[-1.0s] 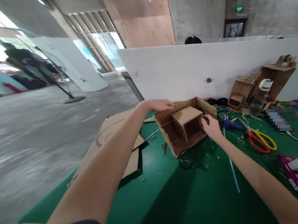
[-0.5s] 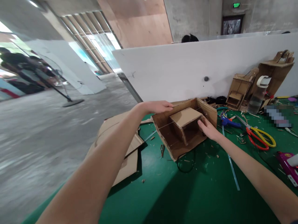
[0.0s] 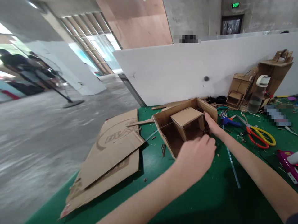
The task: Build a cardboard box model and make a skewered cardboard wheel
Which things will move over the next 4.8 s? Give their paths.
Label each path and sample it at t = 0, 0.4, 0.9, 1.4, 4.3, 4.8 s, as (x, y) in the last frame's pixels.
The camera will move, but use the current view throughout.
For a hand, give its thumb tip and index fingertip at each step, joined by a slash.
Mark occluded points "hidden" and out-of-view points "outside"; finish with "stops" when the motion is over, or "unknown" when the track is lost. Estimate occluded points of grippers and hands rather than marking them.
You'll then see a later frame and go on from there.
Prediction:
black cord: (185, 158) (184, 154) hidden hidden (249, 90) (227, 93)
left hand: (213, 147)/(209, 148) (212, 133)/(209, 128) (210, 129)/(209, 121) (211, 127)/(209, 121) (231, 117)/(227, 120) (230, 84)/(229, 89)
right hand: (205, 112)/(201, 110) (209, 109)/(202, 109) (211, 108)/(201, 110) (206, 111)/(201, 114) unknown

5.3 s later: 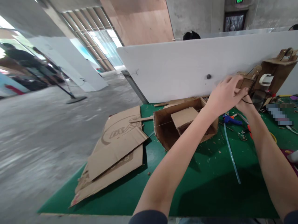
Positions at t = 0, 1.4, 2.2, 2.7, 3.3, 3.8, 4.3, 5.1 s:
cardboard box model: (183, 122) (173, 105) (182, 110) (180, 108) (187, 108) stops
black cord: (246, 100) (220, 99) (225, 100) (207, 112) (201, 114) (201, 113) (202, 113) (212, 121)
left hand: (243, 89)/(243, 85) (158, 76)/(165, 78) (172, 80)/(174, 82) (174, 78)/(174, 78) (185, 83)/(185, 84) (162, 68)/(163, 73) unknown

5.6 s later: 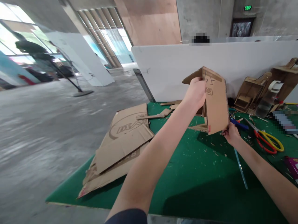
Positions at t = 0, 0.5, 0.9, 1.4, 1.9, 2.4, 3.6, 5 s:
cardboard box model: (210, 101) (211, 101) (200, 99) (190, 99) (189, 101) (194, 102) (198, 88) (188, 106)
black cord: (226, 129) (226, 129) (222, 114) (214, 112) (227, 88) (241, 74) (207, 95) (175, 113)
left hand: (210, 83)/(213, 76) (211, 80)/(209, 77) (185, 77)/(184, 76) (172, 87)/(170, 85) (175, 87)/(173, 83) (184, 93)/(184, 88) (185, 66)/(180, 57) (161, 94)/(162, 92)
right hand: (227, 118)/(228, 124) (226, 118)/(230, 125) (225, 118)/(226, 125) (220, 120)/(219, 127) (253, 96)/(248, 104) (295, 64)/(280, 80) (213, 126)/(212, 126) (213, 120)/(214, 123)

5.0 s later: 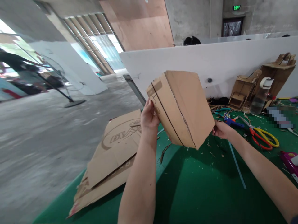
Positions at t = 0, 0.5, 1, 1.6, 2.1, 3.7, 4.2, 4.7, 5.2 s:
cardboard box model: (182, 110) (183, 115) (187, 122) (191, 117) (195, 119) (200, 106) stops
black cord: (169, 118) (172, 119) (171, 124) (191, 122) (196, 122) (210, 104) stops
plain cardboard sheet: (114, 158) (114, 158) (114, 158) (114, 158) (114, 158) (114, 158) (129, 156) (142, 153) (207, 167)
left hand: (152, 99)/(153, 97) (158, 105)/(156, 101) (159, 106)/(158, 103) (174, 117)/(171, 111) (182, 124)/(179, 115) (194, 118)/(186, 111) unknown
right hand: (208, 121)/(210, 123) (206, 115)/(205, 118) (206, 109)/(205, 112) (211, 87)/(210, 92) (206, 82)/(208, 80) (224, 135)/(224, 125) (239, 130)/(238, 121) (240, 129)/(238, 121) (239, 123)/(238, 120)

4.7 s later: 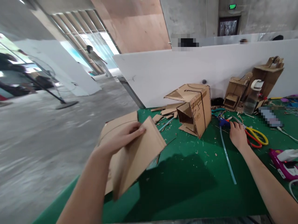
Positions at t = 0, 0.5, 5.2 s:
plain cardboard sheet: (137, 156) (200, 166) hidden
red and yellow scissors: (252, 135) (252, 135) (221, 144)
left hand: (149, 128)/(145, 132) (199, 144)/(199, 144) unknown
right hand: (233, 129)/(231, 122) (232, 123)/(232, 121) (218, 151)/(216, 133)

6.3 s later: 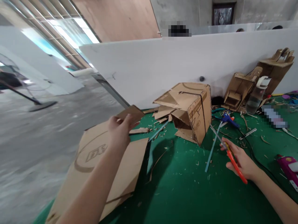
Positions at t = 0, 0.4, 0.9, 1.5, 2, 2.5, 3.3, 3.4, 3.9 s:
small cardboard piece: (130, 115) (191, 149) (213, 140) (205, 137) (192, 132) (198, 177) (216, 162) (218, 160) (225, 154)
red and yellow scissors: (229, 154) (228, 164) (235, 162) (230, 156) (234, 142) (240, 138) (245, 130) (242, 131) (243, 131)
left hand: (134, 114)/(128, 117) (193, 154)/(187, 154) (215, 141)/(207, 144) (207, 138)/(199, 137) (194, 134)/(185, 119) (211, 167)/(212, 172) (235, 140)/(234, 139) (233, 142)/(233, 142) (226, 143)/(227, 146)
right hand: (226, 163)/(222, 139) (226, 184)/(221, 147) (235, 179)/(226, 144) (227, 170)/(222, 144) (230, 148)/(230, 138) (235, 140)/(241, 133) (238, 137)/(243, 126) (235, 139)/(239, 127) (238, 136)/(243, 128)

